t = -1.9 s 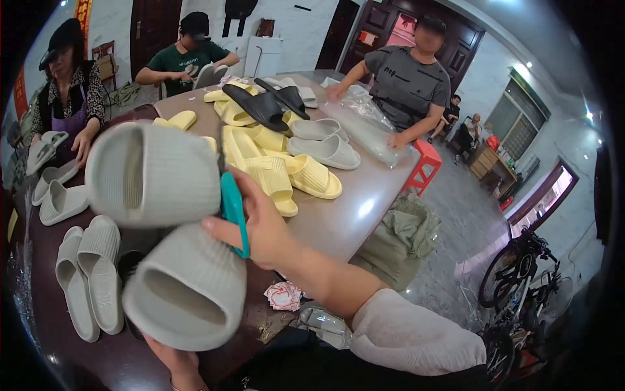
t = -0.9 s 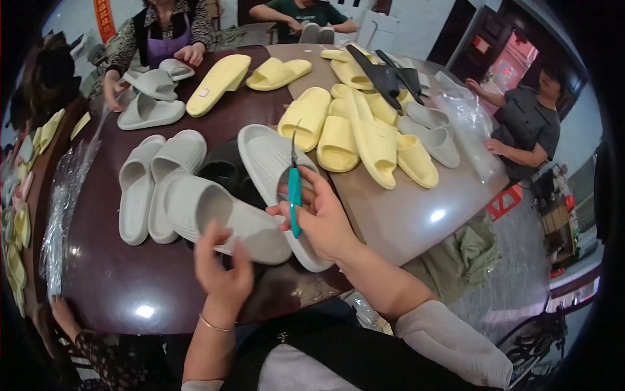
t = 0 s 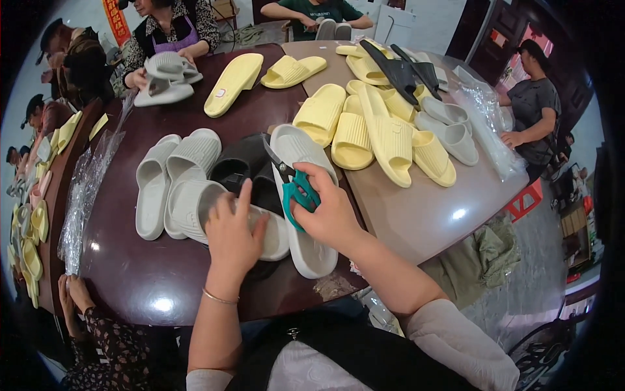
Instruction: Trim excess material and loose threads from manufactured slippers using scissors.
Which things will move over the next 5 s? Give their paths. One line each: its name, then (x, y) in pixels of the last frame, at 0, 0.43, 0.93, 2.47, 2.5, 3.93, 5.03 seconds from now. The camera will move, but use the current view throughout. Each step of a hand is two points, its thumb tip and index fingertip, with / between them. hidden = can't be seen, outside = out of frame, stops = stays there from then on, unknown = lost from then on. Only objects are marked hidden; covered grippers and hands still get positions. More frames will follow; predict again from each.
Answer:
teal-handled scissors: (295, 186) (295, 189) (307, 188) (299, 180) (305, 174) (374, 188) (372, 178)
grey ribbed slipper: (305, 200) (304, 197) (242, 218) stops
grey ribbed slipper: (229, 219) (243, 204) (257, 197) (200, 242) stops
black slipper: (266, 195) (266, 195) (266, 195) (183, 208) (159, 216) stops
black slipper: (234, 166) (234, 166) (234, 166) (138, 207) (130, 218) stops
yellow ribbed slipper: (319, 115) (319, 115) (319, 115) (319, 115) (319, 115) (319, 115) (289, 156)
yellow ribbed slipper: (353, 135) (353, 135) (353, 135) (353, 135) (353, 135) (353, 135) (334, 175)
left hand: (259, 217)/(236, 188) (274, 225)/(257, 195) (325, 268)/(324, 241) (174, 208)/(158, 182) (196, 209)/(181, 180) unknown
right hand: (295, 203)/(299, 165) (295, 207)/(299, 171) (309, 190)/(309, 165) (287, 188)/(293, 161) (288, 186)/(295, 159) (360, 201)/(366, 167) (356, 185)/(367, 160)

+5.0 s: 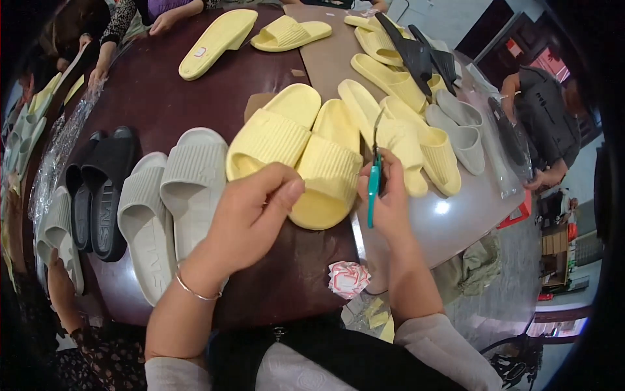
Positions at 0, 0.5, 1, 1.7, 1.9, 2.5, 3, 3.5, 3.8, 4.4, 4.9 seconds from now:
teal-handled scissors: (375, 176) (343, 223) (367, 190) (373, 177) (374, 174) (383, 169) (394, 174) (403, 178) (400, 178) (383, 186) (371, 183)
grey ribbed slipper: (195, 195) (195, 195) (195, 195) (195, 195) (195, 195) (195, 195) (195, 195) (195, 195) (195, 195) (183, 224) (173, 206)
grey ribbed slipper: (146, 225) (146, 225) (146, 225) (146, 225) (146, 225) (146, 225) (146, 225) (146, 225) (146, 225) (146, 225) (124, 234)
yellow ribbed slipper: (273, 135) (272, 154) (278, 156) (278, 156) (278, 156) (278, 201) (324, 92) (288, 186) (287, 194) (147, 168) (147, 168)
yellow ribbed slipper: (328, 164) (333, 170) (333, 170) (333, 170) (333, 170) (336, 183) (432, 194) (365, 173) (359, 185) (314, 197) (314, 197)
left hand: (296, 184)/(294, 193) (277, 194)/(274, 198) (249, 330)/(248, 333) (238, 339)/(230, 336) (284, 243)/(286, 215) (332, 208)/(325, 176) (384, 167)/(368, 139) (346, 170)/(328, 152) (332, 269)/(344, 237) (255, 290)/(255, 263) (205, 283)/(190, 259)
right hand: (354, 182)/(372, 152) (348, 234)/(347, 197) (353, 202)/(368, 170) (360, 186)/(377, 157) (364, 182)/(380, 155) (370, 174)/(385, 150) (441, 183)/(429, 162) (400, 173)/(404, 156) (388, 184)/(404, 156) (375, 197)/(389, 168) (361, 194)/(373, 162)

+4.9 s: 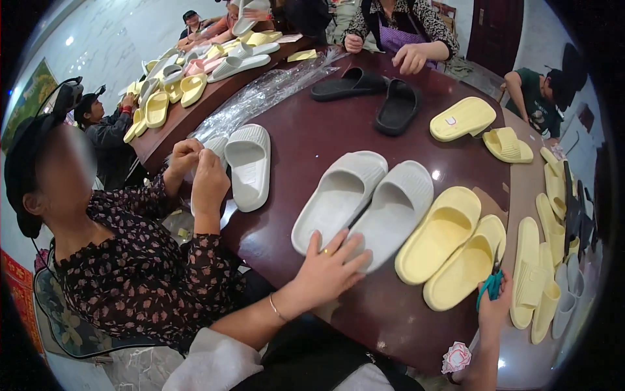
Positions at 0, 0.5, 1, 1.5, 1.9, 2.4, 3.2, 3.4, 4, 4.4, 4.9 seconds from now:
teal-handled scissors: (492, 282) (449, 231) (423, 277) (429, 289) (444, 295) (455, 260) (488, 229) (507, 244) (514, 284) (518, 255) (532, 291)
grey ribbed slipper: (391, 213) (342, 166) (347, 159) stops
grey ribbed slipper: (339, 200) (294, 163) (303, 154) stops
yellow ribbed slipper: (466, 262) (416, 214) (421, 206) stops
yellow ribbed slipper: (525, 273) (525, 273) (525, 273) (525, 273) (525, 273) (525, 273) (477, 248) (470, 252) (456, 253) (451, 250) (471, 269)
left hand: (356, 277)/(367, 253) (332, 221)/(338, 204) (455, 355)/(471, 347) (458, 366)/(469, 359) (461, 373)/(472, 365) (455, 350)/(466, 345) (441, 317)/(458, 308) (441, 310)/(459, 299) (481, 260)/(489, 241) (480, 258)/(490, 229) (316, 291)/(330, 283)
right hand: (482, 286)/(501, 268) (440, 240)/(454, 218) (424, 291)/(430, 261) (430, 306)/(438, 274) (442, 309)/(452, 279) (454, 275)/(466, 251) (482, 234)/(497, 215) (495, 248)/(513, 223) (503, 300)/(529, 275) (515, 267)/(530, 245) (530, 285)/(545, 270)

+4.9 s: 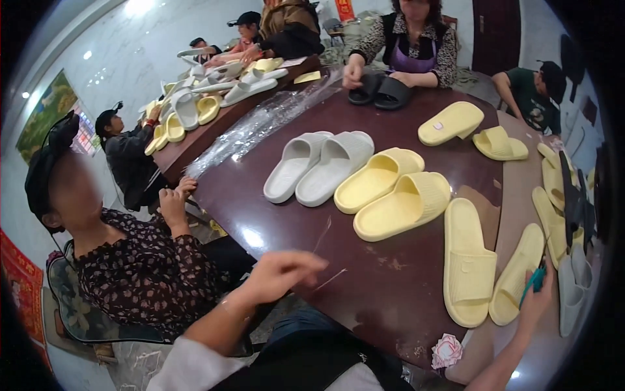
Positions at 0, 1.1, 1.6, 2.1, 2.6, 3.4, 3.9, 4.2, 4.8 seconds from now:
teal-handled scissors: (535, 280) (529, 289) (524, 286) (564, 287) (537, 286) (540, 279) (449, 232) (433, 228) (500, 243)
yellow ribbed slipper: (468, 262) (468, 262) (464, 270) (489, 230) (459, 246) (451, 233) (404, 198) (399, 183) (392, 178)
yellow ribbed slipper: (517, 274) (517, 274) (504, 261) (537, 235) (524, 252) (526, 261) (443, 222) (431, 209) (430, 199)
left hand: (308, 272)/(321, 264) (457, 221)/(462, 210) (480, 270)/(490, 259) (514, 228)/(504, 225) (486, 244)/(481, 237) (439, 261)/(445, 241) (407, 215)/(407, 200) (401, 211)/(400, 183) (402, 227)/(412, 199)
right hand: (533, 273)/(547, 256) (526, 301)/(539, 278) (522, 295)/(527, 275) (559, 280)/(571, 274) (537, 282)/(547, 270) (533, 279)/(546, 260) (445, 246)/(460, 223) (428, 237)/(446, 217) (497, 246)/(504, 230)

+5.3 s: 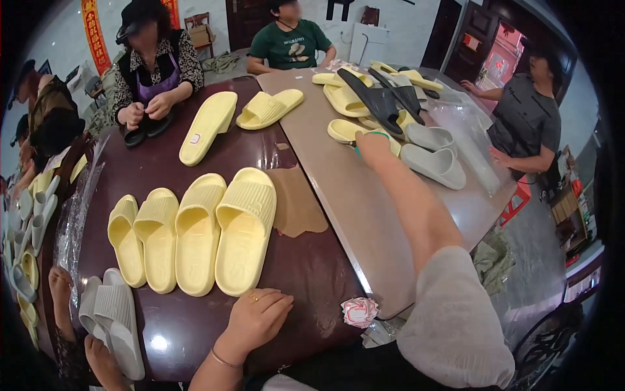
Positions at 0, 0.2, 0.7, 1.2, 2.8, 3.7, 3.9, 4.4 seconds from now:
teal-handled scissors: (355, 146) (347, 177) (313, 281) (393, 224) (408, 234) (453, 239) (413, 270) (333, 252)
yellow ribbed slipper: (361, 136) (334, 169) (285, 310) (323, 290) (245, 339) outside outside (222, 364)
yellow ribbed slipper: (402, 121) (402, 121) (402, 121) (402, 121) (402, 121) (367, 234) (343, 310) (318, 302)
left hand: (288, 308)/(290, 301) (290, 310)/(293, 303) (290, 313)/(284, 285) (320, 310)/(317, 279) (249, 308)/(238, 303) (224, 327)/(206, 314) (225, 325)/(208, 310) (290, 328)/(269, 301)
right hand: (362, 153)/(359, 141) (350, 183)/(349, 167) (306, 290)/(302, 258) (385, 239)/(394, 206) (400, 245)/(409, 221) (444, 229)/(451, 208) (403, 268)/(401, 251) (333, 261)/(320, 238)

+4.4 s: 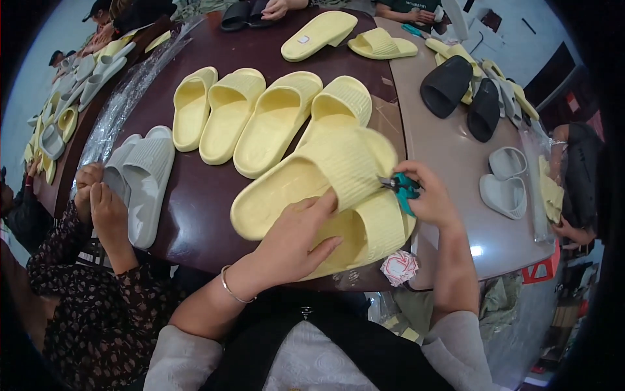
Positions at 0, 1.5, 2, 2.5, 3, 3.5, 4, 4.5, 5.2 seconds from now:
teal-handled scissors: (401, 188) (509, 240) (481, 260) (464, 195) (428, 164) (381, 162) (487, 209) (482, 171) (464, 185)
yellow ribbed slipper: (276, 123) (276, 123) (276, 123) (276, 123) (276, 123) (161, 136) (170, 122) stops
yellow ribbed slipper: (338, 109) (338, 109) (338, 109) (338, 109) (292, 111) (208, 126) (205, 115) stops
yellow ribbed slipper: (312, 182) (288, 196) (293, 181) (377, 150) (356, 138) (272, 141) (248, 121) stops
yellow ribbed slipper: (356, 238) (328, 238) (323, 238) (424, 179) (374, 177) (274, 176) (274, 155) stops
light grey slipper: (503, 195) (503, 195) (503, 195) (503, 195) (503, 195) (503, 195) (503, 195) (456, 181) (438, 184)
light grey slipper: (507, 162) (507, 162) (507, 162) (507, 162) (507, 162) (507, 162) (507, 162) (507, 162) (430, 124)
left hand: (335, 238)/(332, 197) (312, 229)/(295, 230) (305, 223)/(294, 217) (419, 160)/(406, 153) (327, 183)/(323, 156) (212, 188)/(205, 165) (55, 169)/(58, 158) (293, 169)/(305, 121) (413, 173)/(404, 168)
right hand: (397, 197)/(397, 168) (505, 245)/(511, 226) (475, 265)/(486, 233) (457, 193)/(473, 172) (425, 169)/(433, 146) (381, 164)/(385, 134) (473, 191)/(484, 184) (474, 157)/(486, 157) (457, 190)/(469, 168)

